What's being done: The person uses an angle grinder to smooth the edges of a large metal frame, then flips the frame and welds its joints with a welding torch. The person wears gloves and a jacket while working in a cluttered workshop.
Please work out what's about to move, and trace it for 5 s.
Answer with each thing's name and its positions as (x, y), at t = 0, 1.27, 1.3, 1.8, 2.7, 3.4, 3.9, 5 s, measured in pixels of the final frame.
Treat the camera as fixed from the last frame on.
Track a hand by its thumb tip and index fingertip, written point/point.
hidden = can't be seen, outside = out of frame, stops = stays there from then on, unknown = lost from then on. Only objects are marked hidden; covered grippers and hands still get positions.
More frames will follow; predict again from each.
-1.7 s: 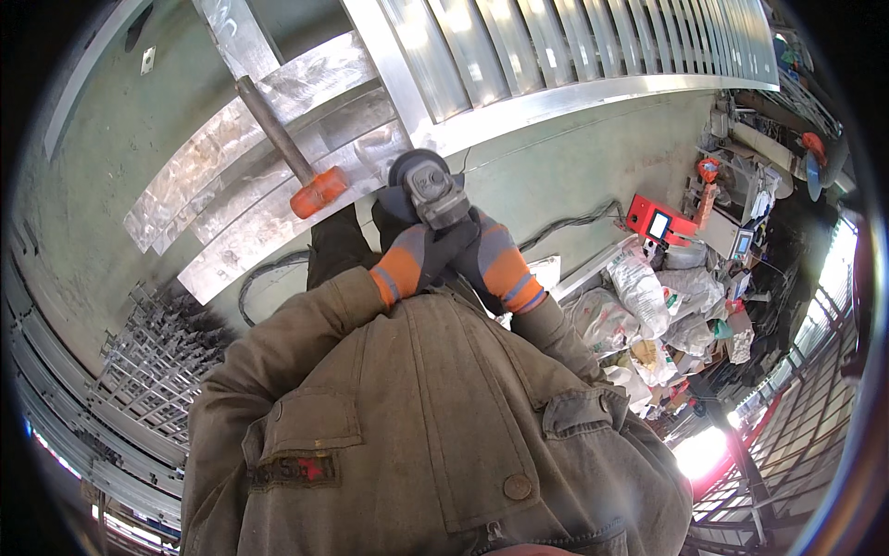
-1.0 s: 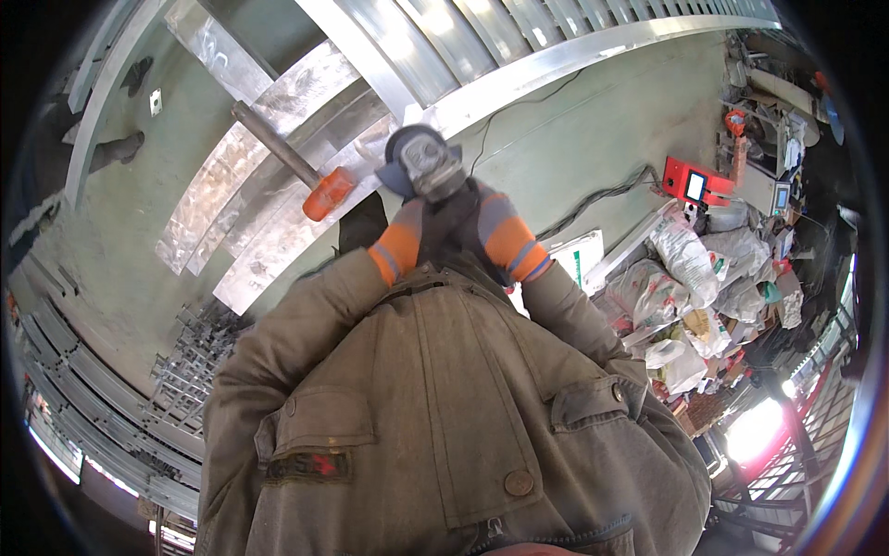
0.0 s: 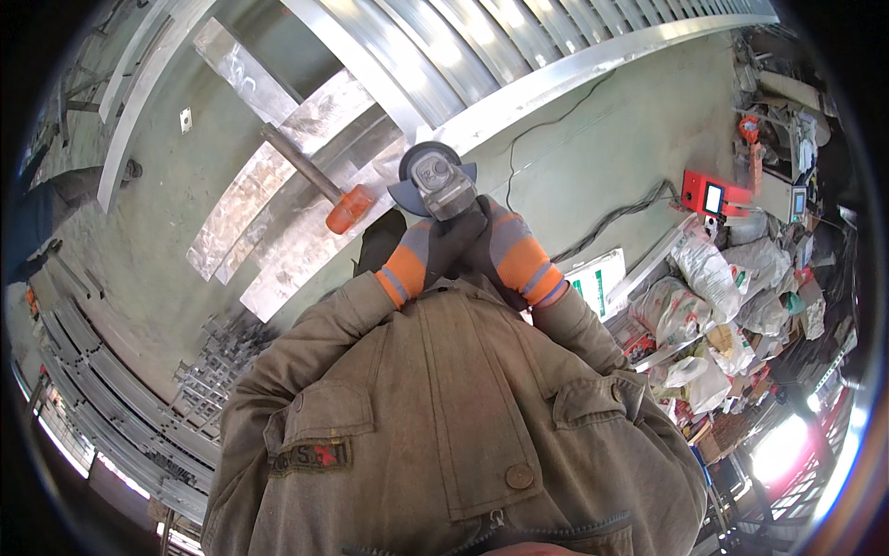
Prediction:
angle grinder: (447, 195) (437, 195) (439, 201) (422, 272) (219, 370) (142, 323) (249, 398) (137, 13)
left hand: (477, 217)/(476, 224) (430, 244)/(439, 206) (429, 259)/(435, 217) (383, 356)/(375, 302) (211, 401)/(214, 389) (123, 320)/(125, 310) (136, 257)/(144, 252) (103, 74)/(128, 60)
right hand: (450, 235)/(464, 216) (417, 225)/(423, 206) (418, 234)/(427, 213) (432, 264)/(420, 265) (213, 370)/(207, 356) (136, 326)/(144, 314) (246, 416)/(259, 426) (128, 10)/(147, 9)

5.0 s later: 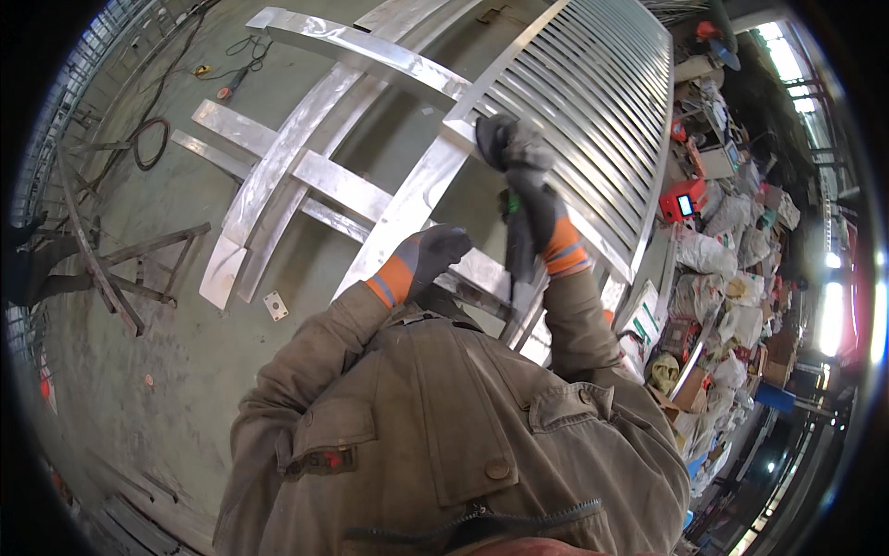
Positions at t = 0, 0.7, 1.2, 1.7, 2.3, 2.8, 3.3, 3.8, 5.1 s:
angle grinder: (522, 188) (490, 146) (498, 139) (497, 136) (495, 133) (485, 130) (486, 129) (481, 130) (495, 129)
left hand: (466, 242)/(468, 233) (503, 133)/(510, 158) (517, 135)/(524, 153) (514, 130)/(522, 147) (511, 124)/(521, 141) (502, 123)/(512, 140) (501, 119)/(512, 137) (496, 121)/(509, 138) (512, 120)/(523, 137)
right hand: (515, 178)/(509, 184) (495, 158)/(494, 159) (505, 148)/(502, 144) (502, 146)/(500, 142) (498, 143)/(499, 141) (491, 138)/(490, 135) (489, 136)/(490, 137) (486, 138)/(485, 138) (502, 137)/(502, 139)

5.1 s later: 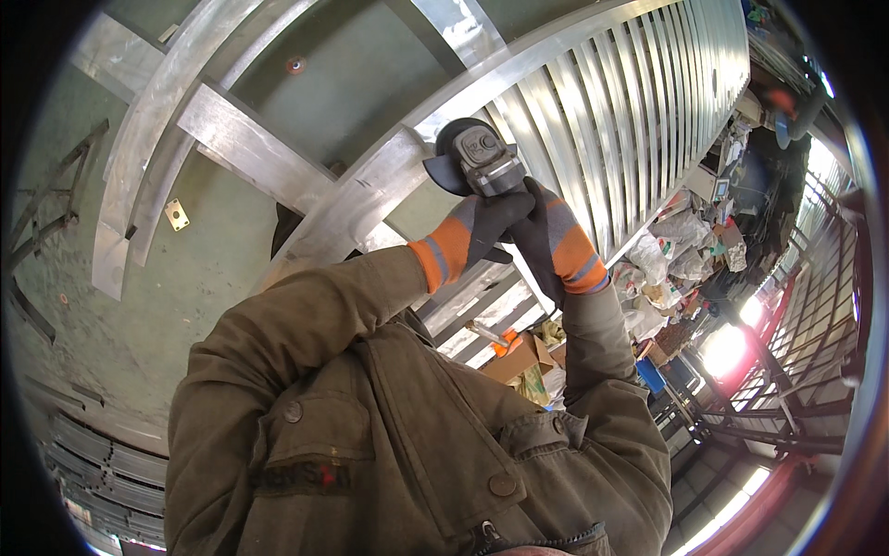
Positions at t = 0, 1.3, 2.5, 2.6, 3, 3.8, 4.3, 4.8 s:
angle grinder: (496, 178) (443, 206) (466, 207) (468, 203) (462, 187) (460, 169) (430, 201) (379, 214)
left hand: (530, 200)/(529, 201) (475, 234)/(462, 229) (490, 232)/(478, 240) (495, 229)/(481, 237) (486, 216)/(478, 214) (482, 196)/(474, 201) (436, 248)/(446, 233) (403, 247)/(407, 231)
right hand: (499, 209)/(498, 193) (436, 237)/(441, 212) (460, 234)/(461, 218) (465, 230)/(463, 214) (456, 222)/(454, 205) (453, 207)/(452, 192) (410, 240)/(429, 210) (373, 247)/(382, 219)

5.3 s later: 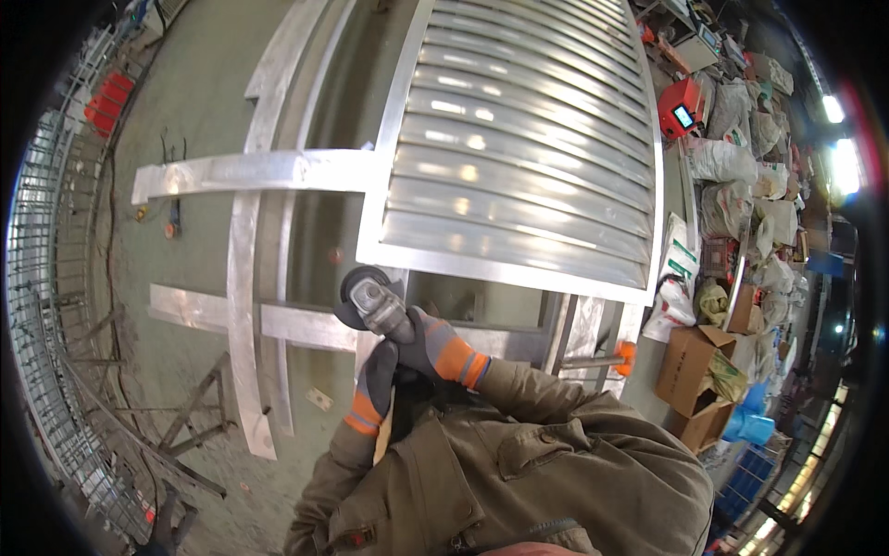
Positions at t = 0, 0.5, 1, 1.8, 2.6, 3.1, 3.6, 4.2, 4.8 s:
angle grinder: (386, 314) (487, 321) (546, 446) (538, 444) (541, 431) (556, 444) (644, 461) (704, 468) (743, 410)
left hand: (388, 347)/(404, 338) (453, 418)/(451, 377) (481, 488)/(491, 457) (519, 482)/(520, 480) (546, 486)/(539, 479) (538, 477)/(532, 470) (618, 493)/(612, 484) (687, 493)/(701, 489) (743, 420)/(749, 416)
right hand: (388, 349)/(402, 318) (468, 331)/(469, 320) (538, 456)/(534, 444) (533, 431)/(527, 428) (514, 401)/(518, 387) (549, 445)/(543, 438) (655, 465)/(637, 458) (697, 479)/(698, 466) (729, 415)/(733, 402)

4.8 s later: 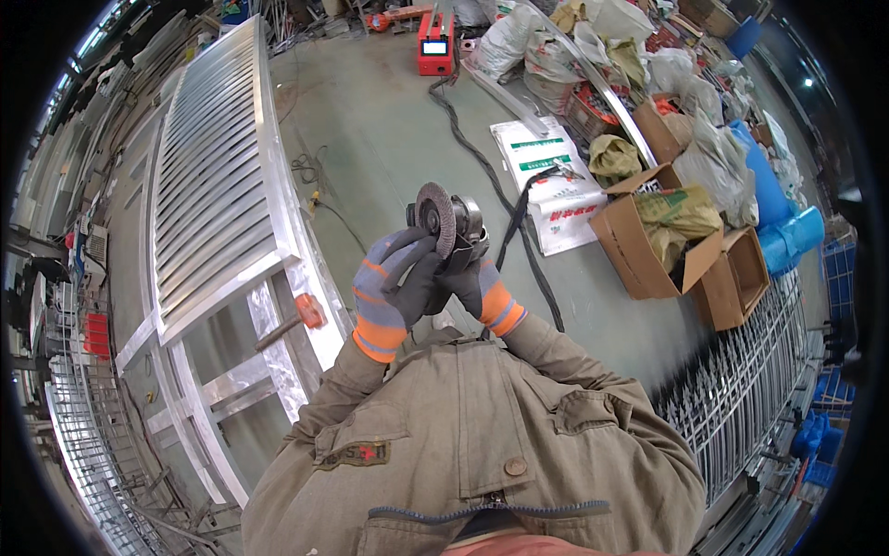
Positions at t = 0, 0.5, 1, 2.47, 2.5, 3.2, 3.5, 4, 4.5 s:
angle grinder: (447, 239) (391, 155) (397, 133) hidden hidden hidden hidden hidden hidden
left hand: (431, 258)/(429, 241) (366, 158)/(352, 138) (374, 246)/(375, 256) (368, 285)/(367, 290) (368, 282)/(367, 287) (344, 174)/(346, 180) (331, 126)/(333, 135) (299, 78)/(298, 86) (268, 30)/(255, 33)
right hand: (430, 271)/(428, 248) (392, 180)/(382, 175) (395, 115)/(390, 128) (448, 146)/(450, 146) (442, 141)/(444, 141) (431, 95)/(431, 94) (391, 95)/(393, 95) (376, 40)/(380, 46) (352, 38)/(357, 39)

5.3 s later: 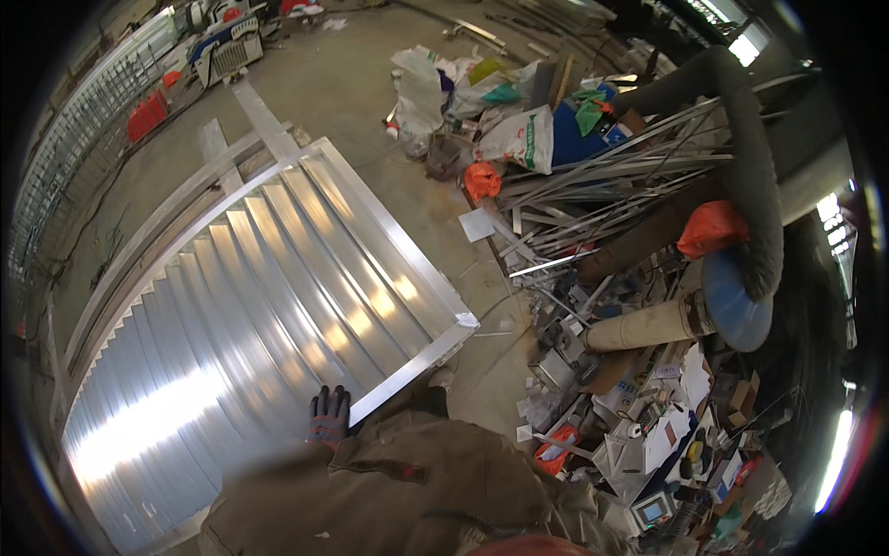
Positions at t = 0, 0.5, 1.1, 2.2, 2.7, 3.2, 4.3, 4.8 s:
large slatted metal frame: (250, 334) (250, 334) (250, 334) (250, 334) (238, 325) (210, 308) (141, 257) (146, 279)
left hand: (358, 421)/(344, 392) (359, 428)/(338, 400) (431, 373)/(419, 394) (438, 280)/(424, 307) (440, 299)/(426, 308) (415, 248)/(407, 265) (379, 224)/(367, 251) (396, 242)/(378, 266)
right hand: (488, 434)/(488, 432) (533, 350)/(534, 353) (535, 251)/(533, 247) (326, 161)/(317, 168) (298, 127)/(295, 141) (281, 121)/(280, 144) (273, 35)/(238, 30) (345, 58)/(270, 35)

